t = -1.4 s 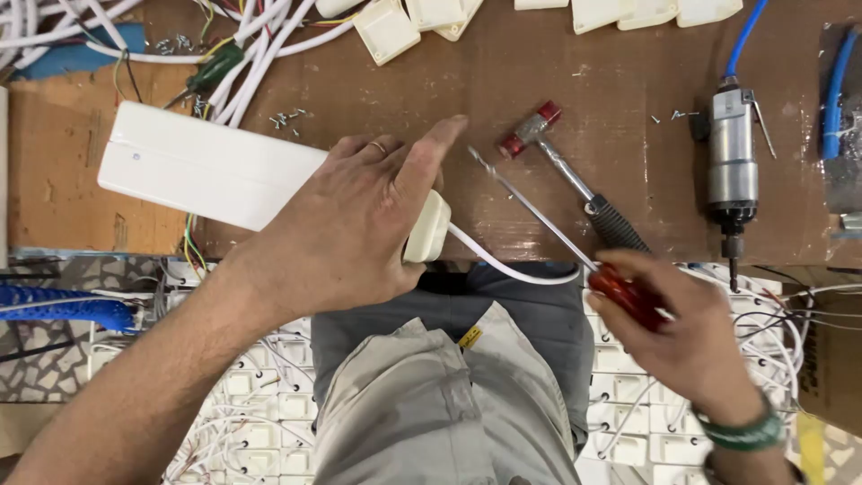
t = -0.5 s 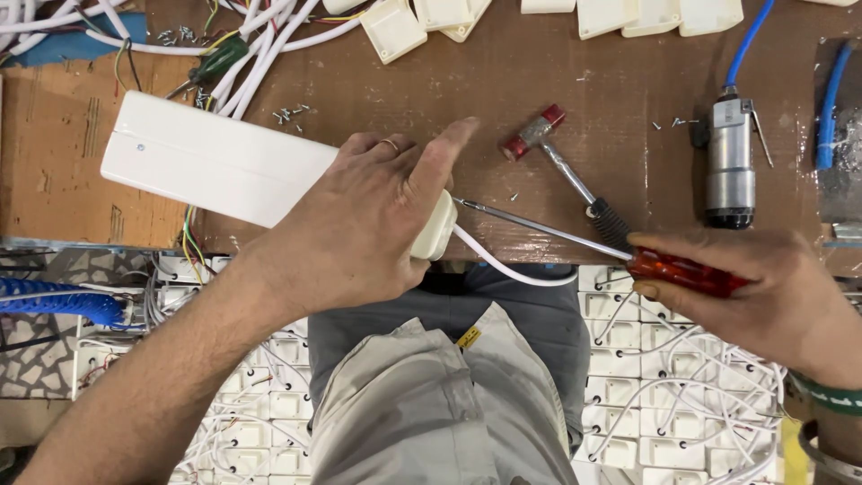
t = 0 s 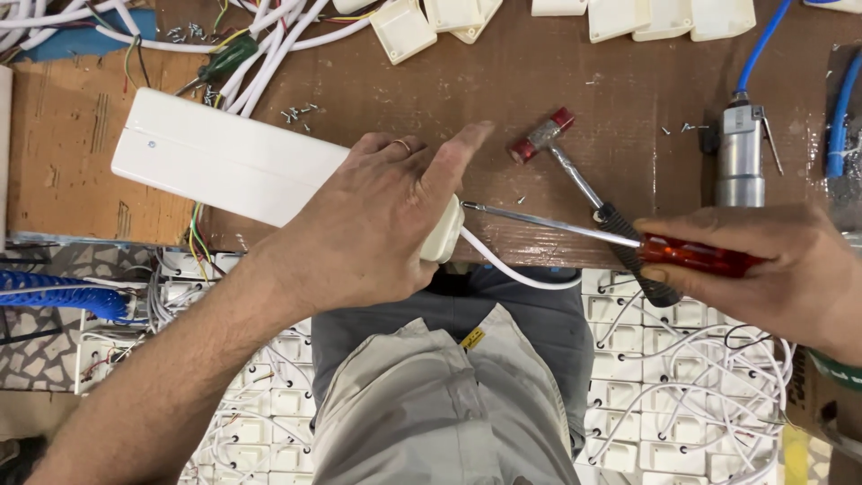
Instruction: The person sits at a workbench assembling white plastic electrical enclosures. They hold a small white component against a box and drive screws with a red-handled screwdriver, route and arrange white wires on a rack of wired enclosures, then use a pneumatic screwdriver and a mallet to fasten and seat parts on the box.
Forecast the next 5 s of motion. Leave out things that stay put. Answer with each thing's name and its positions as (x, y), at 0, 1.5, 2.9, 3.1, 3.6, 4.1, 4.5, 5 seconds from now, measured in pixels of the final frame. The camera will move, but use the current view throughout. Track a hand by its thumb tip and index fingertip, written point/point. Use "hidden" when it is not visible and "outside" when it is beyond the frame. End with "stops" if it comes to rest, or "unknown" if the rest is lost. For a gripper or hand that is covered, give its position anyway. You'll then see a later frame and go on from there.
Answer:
white box enclosure: (276, 175) (279, 178) (271, 179) (269, 183) (261, 190) (261, 188) (269, 193) (270, 187)
red-handled screwdriver: (622, 240) (591, 250) (595, 262) (595, 269) (600, 274) (597, 273) (600, 286) (595, 278)
small cream plastic cover: (444, 230) (444, 233) (436, 240) (434, 247) (430, 255) (429, 252) (437, 266) (437, 260)
left hand: (433, 248)/(478, 131) (424, 254)/(484, 122) (428, 274)/(470, 150) (425, 260)/(472, 153) (413, 256)/(466, 157) (427, 288)/(464, 155) (443, 284)/(438, 216) (435, 274)/(437, 206)
right hand: (664, 273)/(650, 229) (626, 285)/(610, 238) (630, 292)/(625, 258) (636, 313)/(640, 265) (634, 305)/(652, 272) (628, 310)/(646, 273) (641, 296)/(642, 346) (645, 301)/(649, 339)

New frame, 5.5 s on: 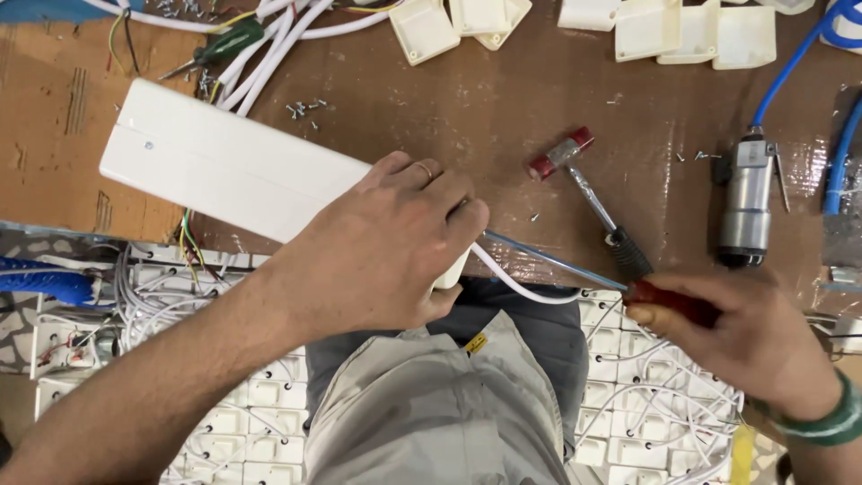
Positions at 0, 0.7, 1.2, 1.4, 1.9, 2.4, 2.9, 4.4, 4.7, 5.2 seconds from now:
white box enclosure: (280, 182) (260, 186) (247, 190) (248, 193) (258, 187) (257, 195) (283, 205) (466, 145) stops
red-handled screwdriver: (606, 282) (594, 293) (594, 295) (587, 286) (520, 186) (501, 203) (536, 176) (639, 196) (606, 238) (588, 251)
small cream plastic cover: (454, 268) (446, 275) (442, 279) (437, 272) (453, 249) (454, 248) (481, 245) (593, 214) stops
left hand: (448, 283)/(461, 215) (442, 289)/(455, 221) (438, 289)/(446, 227) (436, 287)/(446, 216) (439, 303)/(414, 175) (389, 293)/(401, 158) (410, 284)/(436, 154) (605, 251)/(617, 241) (536, 154)/(543, 157) (494, 130)/(510, 126)
right hand: (644, 318)/(648, 289) (631, 311)/(613, 323) (628, 332)/(609, 329) (618, 326)/(611, 330) (548, 230)/(551, 208) (537, 227)/(536, 218) (542, 229)/(562, 229) (616, 241)/(593, 241) (601, 290)/(610, 252) (597, 323)/(610, 266)

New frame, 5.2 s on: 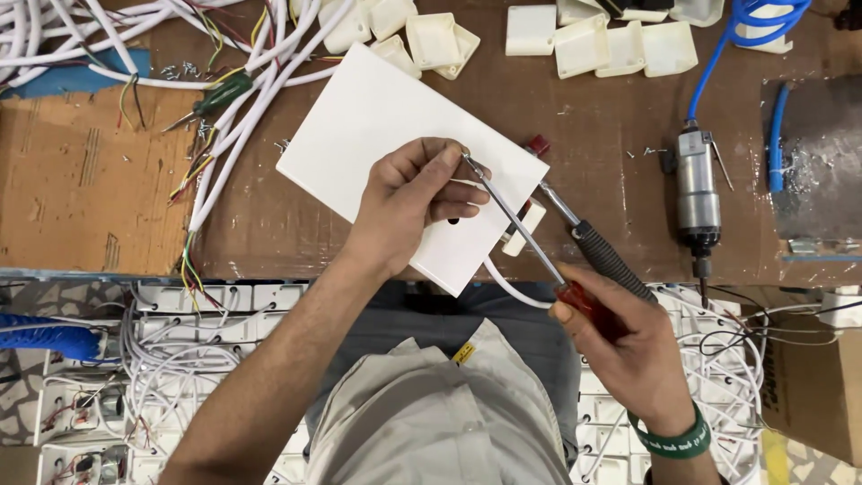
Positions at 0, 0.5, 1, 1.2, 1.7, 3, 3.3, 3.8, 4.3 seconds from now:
red-handled screwdriver: (543, 257) (550, 260) (569, 288) (620, 295) (648, 298) (648, 289) (639, 291) stops
small cream plastic cover: (524, 228) (524, 228) (524, 228) (524, 228) (565, 204) (570, 206) (566, 207) (563, 208) (570, 211)
small metal screw: (466, 154) (471, 171) (496, 197) (549, 214) (561, 226) (551, 229) (548, 232) (547, 234) (554, 237)
left hand: (449, 156)/(465, 154) (460, 169)/(466, 169) (497, 215)/(521, 206) (533, 270)/(558, 254) (544, 240)/(563, 215) (543, 233)/(565, 220) (541, 228)/(571, 226) (539, 229)/(564, 228) (548, 234)/(561, 224)
right hand: (556, 321)/(563, 270) (567, 313)/(575, 266) (611, 347)/(590, 317) (654, 353)/(644, 312) (680, 345)/(674, 312) (674, 329)/(670, 291) (667, 333)/(659, 294) (662, 334)/(657, 297) (656, 326)/(657, 286)

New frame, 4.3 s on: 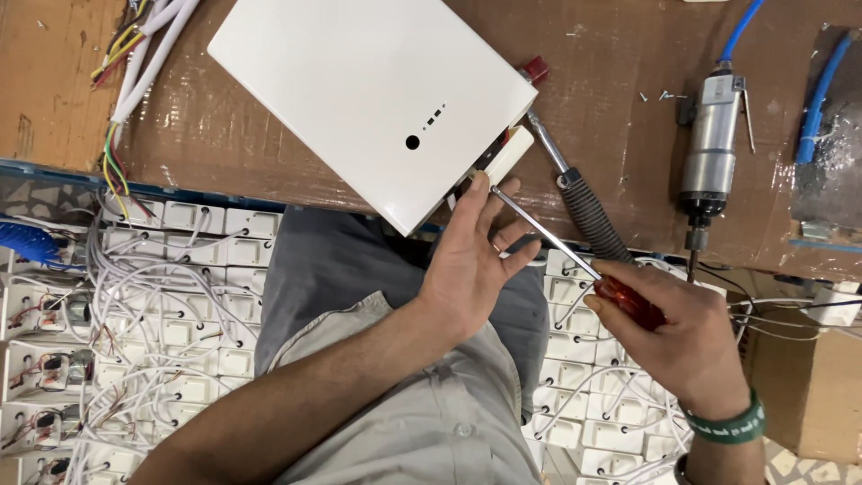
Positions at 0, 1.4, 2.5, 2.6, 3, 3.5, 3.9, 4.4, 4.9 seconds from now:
white box enclosure: (372, 82) (376, 93) (393, 118) (393, 119) (391, 118) (393, 117) (395, 121) (400, 118) (403, 120)
red-handled screwdriver: (583, 264) (566, 269) (584, 294) (573, 297) (586, 290) (578, 298) (570, 300) (570, 297) (558, 305)
small cream plastic cover: (506, 156) (490, 179) stops
small metal screw: (494, 189) (482, 188) (495, 212) (495, 214) (493, 211) (491, 212) hidden hidden hidden
left hand: (475, 184)/(505, 173) outside outside outside outside outside outside outside outside
right hand: (596, 306)/(604, 259) (588, 312)/(607, 283) (605, 332)/(627, 312) (609, 320)/(602, 330) (602, 326)/(622, 306) (594, 341)/(611, 327) (587, 351)/(608, 330) (592, 358)/(604, 328) (579, 365)/(580, 339)

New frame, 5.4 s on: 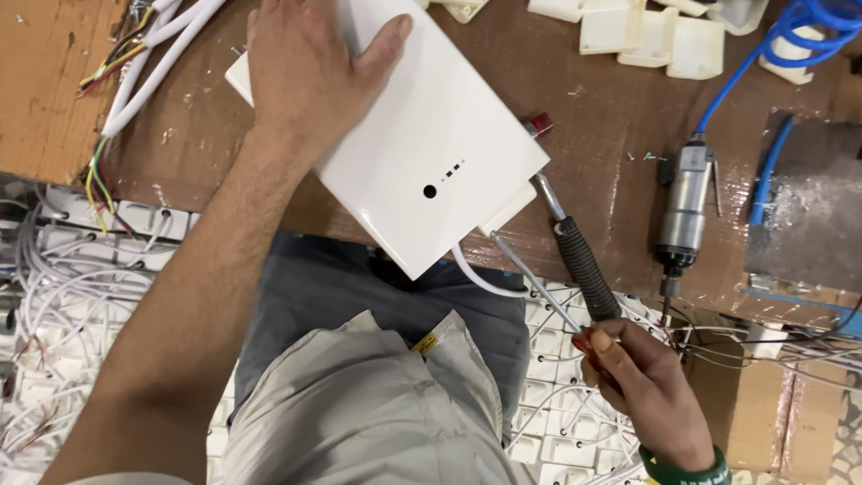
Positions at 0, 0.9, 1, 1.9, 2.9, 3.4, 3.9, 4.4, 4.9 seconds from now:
white box enclosure: (395, 133) (395, 134) (397, 135) (392, 135) (398, 122) (401, 113) (407, 105) (360, 46) (357, 35)
red-handled screwdriver: (564, 315) (571, 315) (568, 316) (576, 314) (614, 314) (603, 116) (590, 263) (511, 154) (574, 268)
small cream plastic cover: (509, 209) (509, 209) (509, 209) (509, 209) (509, 209) (516, 206) (490, 269) (451, 208) (498, 197)
left hand: (397, 23)/outside (396, 23)/outside (396, 23)/outside (392, 29)/outside (393, 22)/outside outside outside outside (495, 231)/(514, 111)
right hand: (597, 344)/(582, 343) (596, 352)/(597, 333) (605, 340)/(585, 345) (588, 354)/(601, 331) (620, 358)/(626, 342) (510, 179)/(527, 185) (451, 249)/(527, 234) (398, 219)/(498, 150) (573, 323)/(604, 287)

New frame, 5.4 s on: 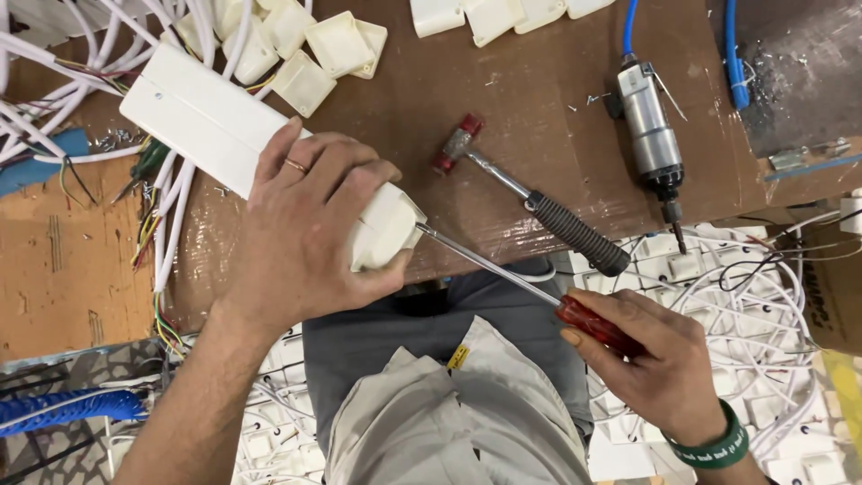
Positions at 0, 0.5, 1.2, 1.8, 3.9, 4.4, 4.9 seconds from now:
white box enclosure: (264, 151) (281, 161) (314, 164) (313, 168) hidden (305, 170) (307, 170)
red-handled screwdriver: (539, 292) (530, 285) (554, 282) (549, 291) (544, 284) (545, 284) (551, 287)
small cream plastic cover: (385, 228) (395, 238) (423, 234) (425, 237) hidden (419, 237) (421, 236)
left hand: (404, 239)/(389, 173) (238, 59)/(158, 13) (257, 60)/(212, 43) (254, 66)/(217, 61) unknown
right hand: (564, 339)/(574, 285) (569, 322)/(581, 294) (582, 316)/(588, 292) (582, 312)/(585, 319) (581, 315)/(594, 296) (570, 318)/(591, 296) (580, 323)/(599, 303)

